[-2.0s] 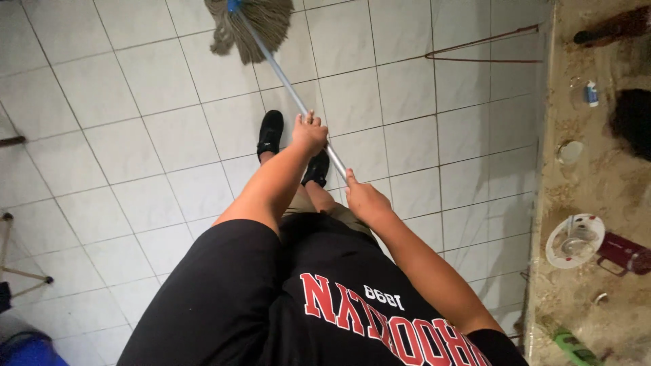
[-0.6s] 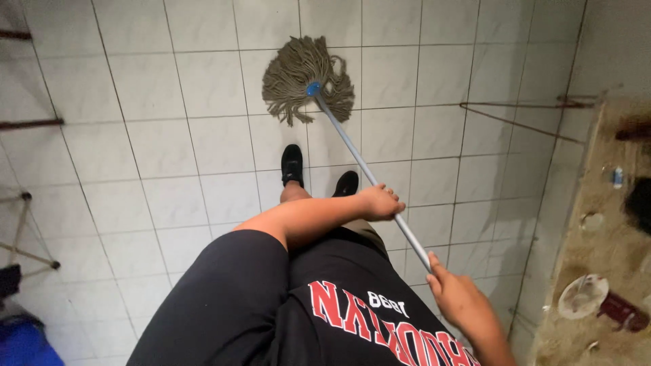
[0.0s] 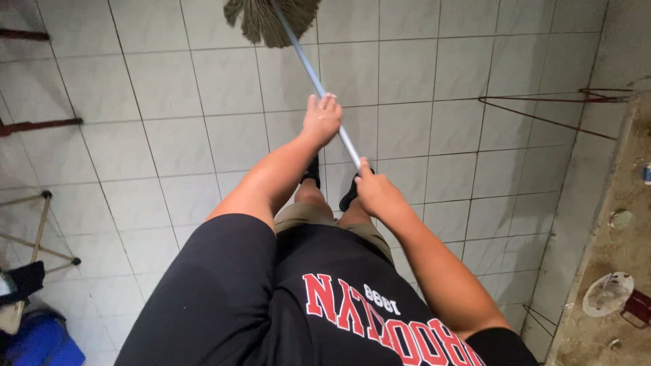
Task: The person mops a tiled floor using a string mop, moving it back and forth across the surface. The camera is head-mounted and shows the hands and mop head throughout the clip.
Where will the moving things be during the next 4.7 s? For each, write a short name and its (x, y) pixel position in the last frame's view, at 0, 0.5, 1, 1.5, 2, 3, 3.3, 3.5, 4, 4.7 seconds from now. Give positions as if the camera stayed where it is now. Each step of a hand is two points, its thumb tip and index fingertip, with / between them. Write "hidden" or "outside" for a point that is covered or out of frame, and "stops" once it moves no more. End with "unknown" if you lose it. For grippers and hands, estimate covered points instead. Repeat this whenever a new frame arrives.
string mop with blue handle: (299, 51) (328, 110) (277, 74) (340, 135) (262, 124) (247, 126) (291, 129) (320, 140) (256, 135) (236, 140)
left hand: (337, 114)/(336, 107) (396, 188)/(392, 183) (337, 139)/(337, 133) (423, 192)/(417, 182) (339, 163)/(335, 160) (328, 169)/(323, 161) (372, 190)/(371, 187) (383, 201)/(382, 194) (341, 176)/(337, 166) (311, 175)/(311, 176)
right hand: (362, 180)/(367, 162) (428, 259)/(431, 240) (371, 194)/(371, 174) (494, 233)/(491, 217) (391, 200)/(386, 189) (362, 214)/(358, 197) (403, 255)/(407, 238) (415, 271)/(422, 251) (375, 228)/(373, 211) (346, 237)/(341, 218)

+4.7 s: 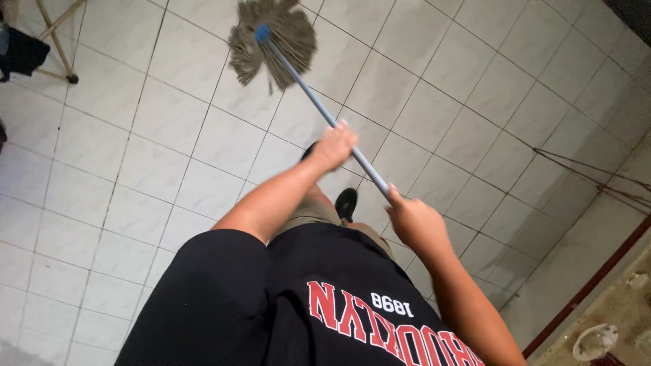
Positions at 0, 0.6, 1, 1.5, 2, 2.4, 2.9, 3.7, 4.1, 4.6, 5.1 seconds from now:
string mop with blue handle: (297, 78) (309, 125) (275, 106) (316, 141) (245, 76) (301, 135) (253, 63) (265, 71) (295, 102) (254, 105) (250, 98)
left hand: (350, 144)/(349, 144) (372, 202)/(373, 196) (325, 163)/(326, 153) (375, 209)/(373, 205) (303, 139)/(305, 132) (356, 220)/(356, 219) (311, 138)/(311, 126) (326, 134)/(321, 127) (362, 163)/(362, 163) (325, 152)/(325, 155) (335, 150)/(336, 138)
right hand: (391, 212)/(389, 192) (416, 264)/(417, 246) (364, 222)/(362, 204) (419, 273)/(417, 253) (339, 194)/(339, 179) (407, 292)/(409, 269) (346, 194)/(350, 182) (356, 206)/(356, 185) (411, 239)/(406, 217) (373, 218)/(368, 197) (398, 202)/(393, 185)

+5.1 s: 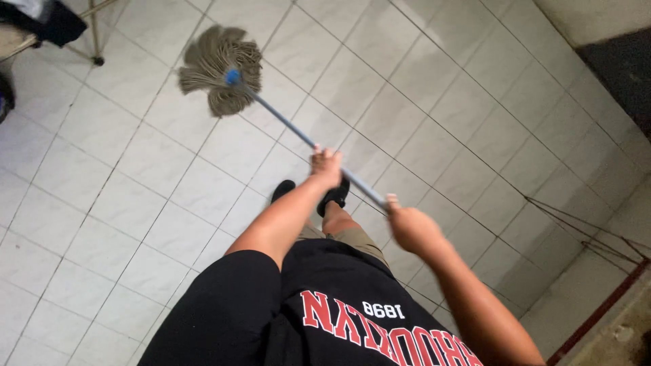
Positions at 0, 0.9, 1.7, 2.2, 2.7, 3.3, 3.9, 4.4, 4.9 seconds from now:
string mop with blue handle: (267, 107) (284, 99) (372, 97) (272, 57) (349, 93) (354, 84) outside (300, 7) (265, 79)
left hand: (338, 171)/(340, 159) (325, 130)/(327, 125) (410, 147)/(406, 143) (324, 118)/(322, 106) (386, 162)/(384, 162) (377, 161)/(379, 160) (366, 111)/(365, 95) (288, 125)/(298, 129) (195, 247)/(193, 231)
right hand: (398, 221)/(394, 205) (422, 141)/(411, 136) (532, 183)/(509, 211) (400, 148)/(383, 166) (490, 216)/(477, 230) (453, 219)/(440, 238) (416, 126)/(397, 139) (306, 146)/(289, 128) (219, 214)/(196, 201)

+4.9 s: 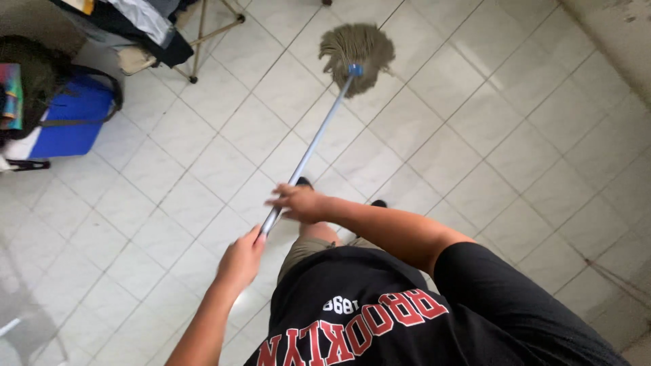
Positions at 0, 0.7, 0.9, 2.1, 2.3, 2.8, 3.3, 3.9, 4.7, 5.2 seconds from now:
string mop with blue handle: (337, 103) (379, 81) (352, 103) (403, 98) (453, 83) (465, 92) (483, 74) (436, 109) (481, 114) (391, 118)
left hand: (263, 240)/(263, 227) (298, 180)/(299, 162) (252, 210)/(256, 192) (275, 192)/(282, 172) (334, 156)/(342, 139) (348, 165)/(353, 148) (368, 147)/(373, 133) (301, 176)/(309, 160) (364, 158)/(372, 144) (267, 202)/(270, 181)
right hand: (284, 217)/(267, 203) (320, 158)/(317, 146) (283, 180)/(281, 179) (294, 178)/(303, 157) (348, 141)/(358, 128) (353, 151)/(357, 136) (383, 133)/(382, 126) (325, 161)/(334, 151) (378, 146)/(381, 137) (291, 183)/(297, 169)

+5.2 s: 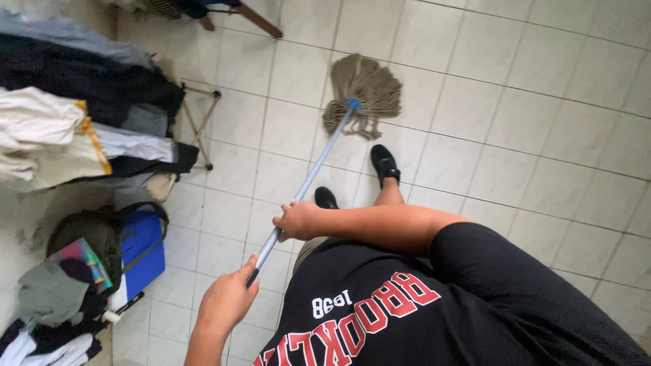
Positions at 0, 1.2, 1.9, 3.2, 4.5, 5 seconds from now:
string mop with blue handle: (335, 136) (340, 100) (371, 103) (402, 129) (433, 115) (368, 150)
left hand: (255, 280)/(254, 257) (260, 235)/(260, 216) (291, 241)/(293, 214) (297, 245)/(306, 225) (344, 215)/(352, 194) (259, 275)/(265, 253)
right hand: (283, 238)/(285, 221) (287, 191)/(285, 176) (322, 193)/(318, 185) (327, 201)/(332, 196) (365, 178)/(366, 165) (291, 219)/(296, 212)

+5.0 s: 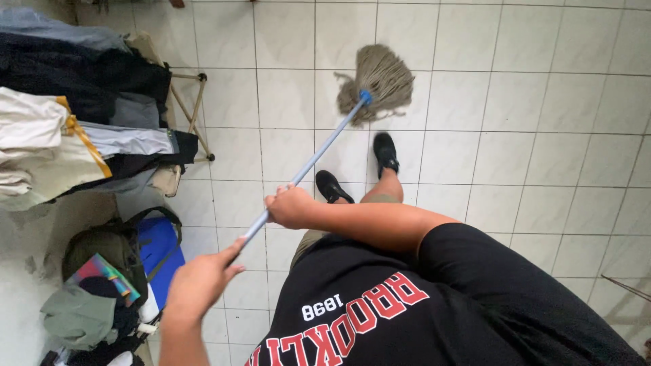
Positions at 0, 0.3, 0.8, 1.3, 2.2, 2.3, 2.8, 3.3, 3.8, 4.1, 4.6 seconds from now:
string mop with blue handle: (342, 126) (370, 117) (416, 97) (387, 119) (392, 136) (399, 128) (440, 101) (388, 137) (415, 114) (346, 144) (416, 125)
left hand: (238, 269)/(244, 246) (267, 234)/(275, 212) (329, 207)/(335, 189) (295, 232)/(301, 208) (293, 260)/(294, 239) (306, 242)/(308, 223) (347, 202)/(354, 183) (298, 253)/(306, 229) (316, 205)/(328, 189) (246, 249)/(244, 231) (323, 195)/(330, 188)
right hand: (277, 210)/(281, 202) (309, 184)/(308, 179) (359, 166)/(357, 158) (324, 187)/(324, 177) (318, 214)/(321, 207) (332, 196)/(335, 189) (367, 166)/(370, 151) (334, 204)/(333, 200) (356, 173)/(354, 171) (281, 208)/(294, 199) (359, 166)/(365, 156)

